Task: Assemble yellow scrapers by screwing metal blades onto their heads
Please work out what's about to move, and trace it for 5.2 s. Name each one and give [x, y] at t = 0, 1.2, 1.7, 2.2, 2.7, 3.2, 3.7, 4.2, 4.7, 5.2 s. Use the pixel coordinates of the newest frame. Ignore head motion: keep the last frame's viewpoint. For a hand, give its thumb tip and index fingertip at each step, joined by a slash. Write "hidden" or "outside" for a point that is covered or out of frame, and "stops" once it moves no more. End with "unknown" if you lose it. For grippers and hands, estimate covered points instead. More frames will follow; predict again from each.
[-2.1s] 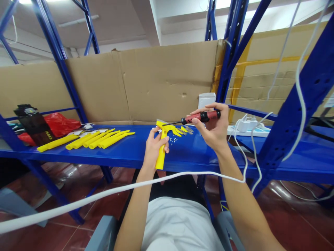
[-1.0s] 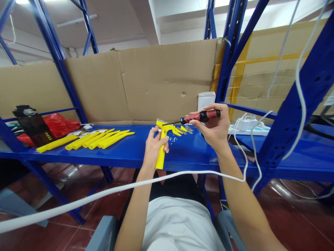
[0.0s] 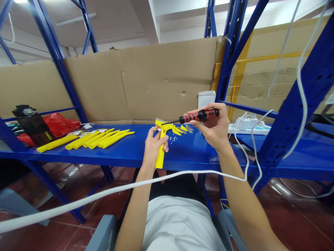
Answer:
yellow scraper: [162, 144] [162, 144] [161, 143] [156, 144] [156, 144] [156, 144] [155, 142] [158, 143] stops
red and black screwdriver: [195, 116] [196, 116] [197, 114] [193, 119] [190, 122] [193, 118] [197, 115] [195, 116] stops
left hand: [171, 136]/[160, 128] [171, 136]/[160, 128] [169, 135]/[158, 127] [159, 139]/[153, 127] [161, 139]/[155, 125] [161, 139]/[155, 127] [158, 132]/[149, 128] [162, 132]/[156, 128] stops
right hand: [189, 127]/[204, 110] [190, 123]/[203, 108] [192, 115]/[206, 99] [182, 121]/[192, 116] [179, 125]/[189, 119] [183, 120]/[195, 113] [191, 114]/[203, 105] [191, 115]/[200, 107] [190, 117]/[199, 110] [189, 118]/[199, 110]

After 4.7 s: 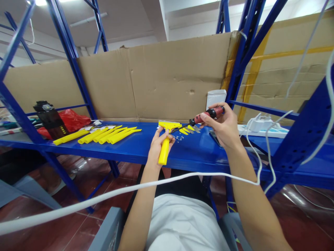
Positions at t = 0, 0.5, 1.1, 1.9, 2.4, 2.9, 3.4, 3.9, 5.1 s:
red and black screwdriver: [204, 117] [203, 117] [203, 117] [207, 115] [203, 119] [204, 120] [203, 122] [200, 123] [212, 114]
left hand: [169, 130]/[164, 125] [170, 132]/[164, 125] [169, 131]/[164, 126] [168, 132]/[163, 126] [167, 131]/[160, 126] [166, 131]/[159, 126] stops
right hand: [200, 115]/[209, 109] [198, 116]/[210, 109] [198, 116]/[209, 109] [203, 115]/[215, 107] [195, 124]/[210, 111] [196, 128]/[212, 112] [193, 132]/[210, 115] [192, 131]/[207, 117] [205, 120]/[226, 108]

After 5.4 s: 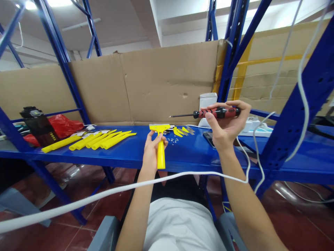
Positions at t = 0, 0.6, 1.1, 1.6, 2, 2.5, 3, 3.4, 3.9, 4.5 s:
red and black screwdriver: [211, 114] [205, 116] [203, 117] [201, 118] [200, 118] [199, 117] [201, 117] [202, 118] stops
left hand: [163, 134]/[155, 130] [169, 137]/[159, 131] [170, 137]/[159, 131] stops
right hand: [205, 116]/[228, 106] [199, 117]/[216, 105] [195, 120]/[213, 106] [190, 123]/[212, 107] [191, 122]/[208, 108] [188, 126]/[210, 104] [193, 124]/[210, 103] [191, 123]/[210, 107] [192, 123]/[208, 107] [191, 122]/[211, 107]

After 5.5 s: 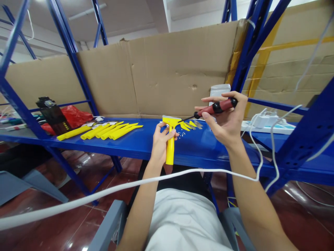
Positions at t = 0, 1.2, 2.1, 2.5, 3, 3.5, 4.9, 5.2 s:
yellow scraper: [171, 139] [171, 139] [171, 139] [171, 139] [171, 139] [171, 138] [168, 104] [172, 100]
red and black screwdriver: [211, 109] [212, 110] [212, 110] [211, 110] [208, 112] [207, 112] [210, 107] [193, 108]
left hand: [180, 131]/[168, 124] [181, 130]/[168, 125] [179, 130]/[167, 124] [178, 129]/[166, 124] [177, 129]/[166, 124] [178, 129]/[166, 123] [174, 97]/[166, 97] [176, 92]/[174, 94]
right hand: [200, 117]/[222, 99] [199, 116]/[222, 97] [203, 114]/[219, 100] [202, 116]/[218, 102] [200, 117]/[215, 105] [199, 119]/[214, 106] [198, 110]/[205, 121] [182, 107]/[182, 116]

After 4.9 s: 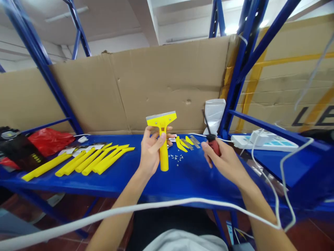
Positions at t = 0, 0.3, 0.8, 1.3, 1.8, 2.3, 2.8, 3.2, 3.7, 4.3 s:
yellow scraper: [163, 139] [167, 126] [171, 130] [173, 132] [182, 123] [186, 119] [186, 123] [192, 122] [187, 115] [184, 121]
red and black screwdriver: [212, 139] [192, 137] [180, 135] [185, 140] [193, 129] [196, 127] [194, 128] [199, 124] [192, 118] [188, 123]
black and white packaging card: hidden hidden hidden hidden [170, 136] [170, 136] [169, 131] [168, 127] [168, 130] [173, 127]
left hand: [170, 133]/[160, 128] [170, 118]/[169, 118] [167, 121]/[172, 124] [171, 123]/[175, 124] [163, 136]/[162, 133] [167, 135]/[162, 134] unknown
right hand: [199, 143]/[207, 154] [179, 137]/[179, 143] [163, 143]/[173, 144] [172, 140]/[175, 146] [174, 137]/[186, 138] [180, 130]/[190, 135] [183, 128]/[187, 132] [191, 123]/[190, 127] [179, 117]/[183, 121] [178, 124]/[183, 125]

